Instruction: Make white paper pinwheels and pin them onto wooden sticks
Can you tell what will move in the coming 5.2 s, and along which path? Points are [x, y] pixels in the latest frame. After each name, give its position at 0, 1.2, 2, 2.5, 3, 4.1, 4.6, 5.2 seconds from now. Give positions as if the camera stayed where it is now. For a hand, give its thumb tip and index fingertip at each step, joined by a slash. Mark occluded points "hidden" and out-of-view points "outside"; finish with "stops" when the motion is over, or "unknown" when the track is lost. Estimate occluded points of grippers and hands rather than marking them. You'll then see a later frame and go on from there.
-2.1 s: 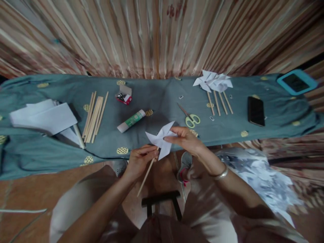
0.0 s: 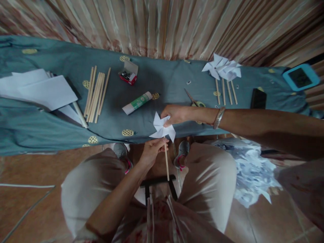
white paper pinwheel on a wooden stick: [163, 129] [163, 129] [162, 129] [166, 123] [156, 102] [171, 98] stops
left hand: [168, 139]/[168, 142] [165, 138]/[165, 144] [163, 140]/[164, 143] [166, 136]/[166, 139] [164, 118]/[161, 119] [174, 119]/[170, 118] stops
right hand: [166, 127]/[166, 126] [166, 127]/[167, 127] [164, 127]/[165, 127] [182, 89]/[180, 95] [161, 145]/[163, 146] [193, 96]/[188, 99] [182, 101]/[182, 106] [172, 111]/[173, 115]

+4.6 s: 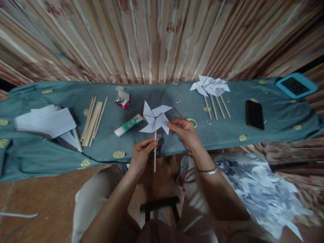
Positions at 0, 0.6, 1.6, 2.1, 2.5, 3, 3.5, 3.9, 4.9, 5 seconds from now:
right hand: [165, 124]/[168, 127] [156, 134]/[160, 136] [168, 122]/[169, 124] [161, 130]/[164, 131] [156, 135]/[161, 137] [173, 119]/[175, 129] [170, 118]/[171, 121] [166, 122]/[168, 125] [157, 133]/[162, 138] [157, 133]/[161, 138]

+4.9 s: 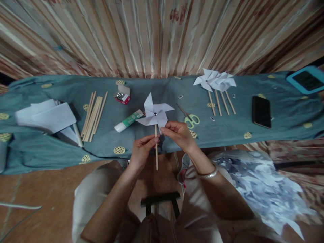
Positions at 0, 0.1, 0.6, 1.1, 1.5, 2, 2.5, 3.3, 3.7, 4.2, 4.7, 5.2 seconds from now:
white paper pinwheel on a wooden stick: [155, 116] [155, 116] [157, 117] [159, 118] [158, 117] [155, 116] [155, 116] [155, 116] [149, 114] [144, 111] [161, 93] [192, 68]
left hand: [161, 138]/[159, 136] [161, 138]/[159, 136] [161, 139]/[159, 136] [161, 140]/[159, 137] [161, 139]/[158, 136] [161, 138]/[158, 135] [161, 138]/[158, 135] [160, 138]/[159, 136] [157, 136]/[155, 132] [155, 133]/[152, 129] [155, 129]/[156, 124] [169, 132]/[166, 127]
right hand: [157, 129]/[163, 134] [157, 130]/[161, 135] [178, 112]/[178, 118] [172, 113]/[173, 119] [170, 116]/[172, 121] [166, 121]/[168, 127] [161, 127]/[164, 134] [155, 135]/[159, 141] [151, 146]/[157, 149] [151, 153]/[155, 155] [160, 135]/[163, 138] [195, 105]/[197, 106]

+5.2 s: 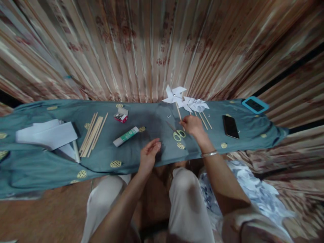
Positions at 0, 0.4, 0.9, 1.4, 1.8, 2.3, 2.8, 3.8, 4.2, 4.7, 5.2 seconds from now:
white paper pinwheel on a wooden stick: [175, 97] [185, 103] [184, 105] stops
square sheet of white paper: [60, 135] [60, 135] [60, 135] [60, 135] [60, 135] [60, 135] [60, 135] [60, 135] [61, 135] [57, 135] [102, 127]
left hand: [161, 144]/[159, 140] [166, 149]/[164, 145] [168, 149]/[167, 145] [168, 150]/[167, 146] [162, 151]/[163, 156] unknown
right hand: [181, 122]/[182, 124] [189, 123]/[192, 122] [188, 123]/[192, 121] [167, 122]/[165, 121] [151, 129]/[152, 122] stops

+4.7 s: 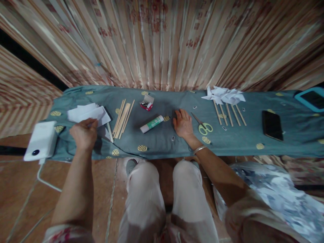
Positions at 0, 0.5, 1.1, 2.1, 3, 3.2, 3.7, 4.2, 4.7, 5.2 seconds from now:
square sheet of white paper: [95, 116] [136, 112] [177, 128] [175, 134] [174, 133] [173, 132] [174, 133] [174, 133] stops
left hand: [96, 121]/[94, 120] [129, 117]/[130, 116] [170, 136]/[172, 134] [168, 143]/[168, 139] [173, 152]/[180, 142] [173, 152]/[179, 141] [173, 152]/[179, 140] [173, 153]/[178, 141] [174, 154]/[178, 141] [165, 154]/[172, 141]
right hand: [175, 119]/[176, 111] [174, 118]/[175, 111] [193, 121]/[186, 118] [179, 134]/[178, 137] [180, 131]/[178, 133] [179, 131]/[178, 133] [179, 131]/[179, 132] [179, 131]/[178, 131] [176, 133]/[177, 126] [187, 135]/[185, 129]

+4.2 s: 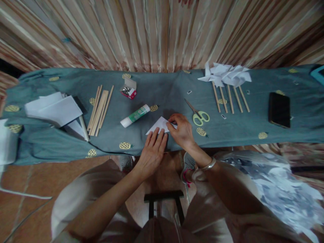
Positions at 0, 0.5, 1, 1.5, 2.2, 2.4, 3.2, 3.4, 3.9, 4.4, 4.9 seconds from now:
square sheet of white paper: [161, 126] [161, 126] [163, 127] [164, 127] [160, 130] [159, 128] [168, 130] [168, 131] [165, 133] stops
left hand: [162, 148]/[168, 135] [163, 149]/[167, 136] [152, 151]/[159, 136] [151, 154]/[155, 139] [155, 143]/[160, 127] [159, 139]/[170, 128] [164, 140]/[167, 141] [162, 142]/[165, 141] [156, 137]/[158, 130] [163, 151]/[170, 137] [163, 150]/[169, 136]
right hand: [169, 123]/[168, 124] [165, 126]/[166, 118] [178, 128]/[176, 120] [183, 127]/[177, 122] [166, 139]/[167, 140] [166, 141]/[166, 143] [179, 134]/[171, 130] [177, 136]/[173, 137] [175, 134]/[175, 137] [174, 132]/[174, 135] [174, 131]/[175, 134]

